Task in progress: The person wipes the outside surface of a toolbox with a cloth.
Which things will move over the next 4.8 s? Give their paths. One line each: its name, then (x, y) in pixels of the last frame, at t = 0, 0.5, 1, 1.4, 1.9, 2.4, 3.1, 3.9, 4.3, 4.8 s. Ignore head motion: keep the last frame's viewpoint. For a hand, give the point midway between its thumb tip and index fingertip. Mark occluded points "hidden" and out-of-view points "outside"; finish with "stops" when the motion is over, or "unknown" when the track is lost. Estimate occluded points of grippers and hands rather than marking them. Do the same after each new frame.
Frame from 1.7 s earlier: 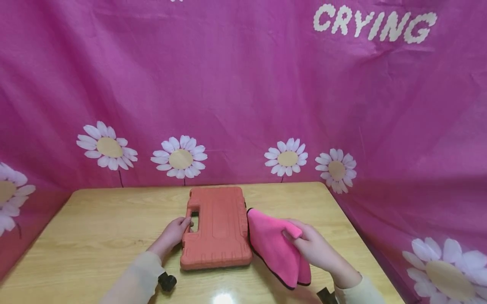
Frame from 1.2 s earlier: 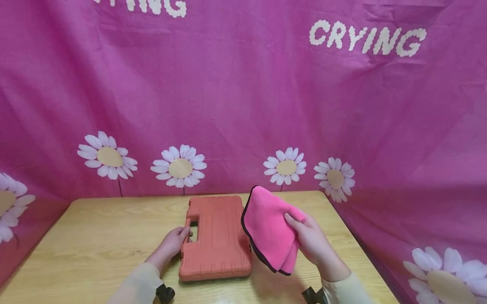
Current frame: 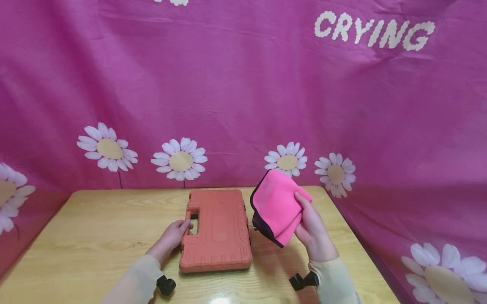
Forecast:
left hand: (197, 220) (195, 221) (199, 234) (200, 237) (200, 238) (198, 235) (195, 231) (187, 229) (187, 233) (190, 239)

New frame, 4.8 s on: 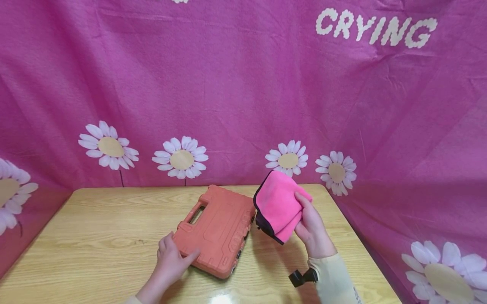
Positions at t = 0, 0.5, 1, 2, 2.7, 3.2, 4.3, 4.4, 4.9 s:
left hand: (191, 237) (192, 233) (190, 228) (194, 218) (187, 216) (192, 231) (187, 222) stops

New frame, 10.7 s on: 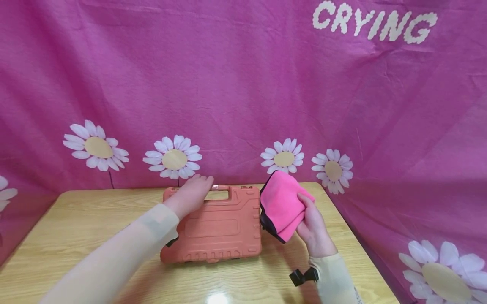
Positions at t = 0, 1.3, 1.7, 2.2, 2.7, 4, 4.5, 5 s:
orange and black plastic toolbox: (212, 224) (211, 209) (211, 210) (211, 211) (210, 209) (213, 218) (213, 220) (212, 225)
left hand: (212, 185) (212, 184) (219, 188) (223, 189) (223, 189) (226, 225) (227, 237) (225, 246)

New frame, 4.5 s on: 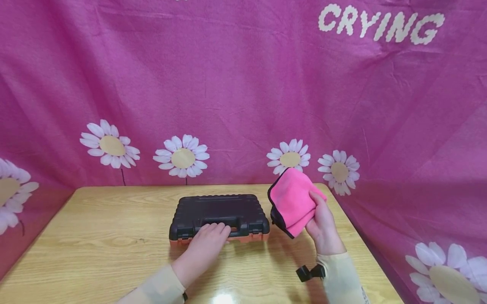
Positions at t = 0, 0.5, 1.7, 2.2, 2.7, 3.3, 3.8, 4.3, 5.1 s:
pink cloth with black trim: (293, 201) (293, 201) (290, 201) (280, 199) (248, 190) (217, 198) (208, 204) (209, 219) (210, 244)
left hand: (232, 234) (230, 243) (197, 214) (180, 213) stops
right hand: (308, 187) (308, 187) (304, 187) (292, 184) (252, 175) (203, 197) (195, 209) (196, 226) (199, 253)

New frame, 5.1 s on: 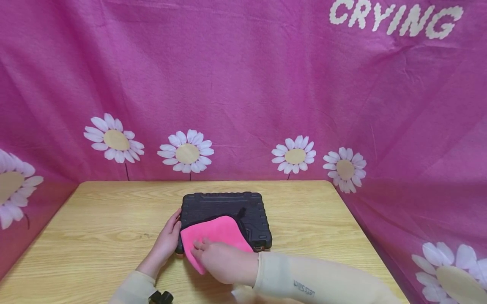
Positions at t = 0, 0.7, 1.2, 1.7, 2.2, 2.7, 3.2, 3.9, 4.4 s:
pink cloth with black trim: (215, 241) (214, 224) (223, 207) (229, 197) (229, 197) (228, 209) (232, 222) (237, 221) (242, 202)
right hand: (204, 250) (204, 231) (215, 213) (219, 199) (220, 202) (219, 213) (225, 228) (231, 228) (234, 206)

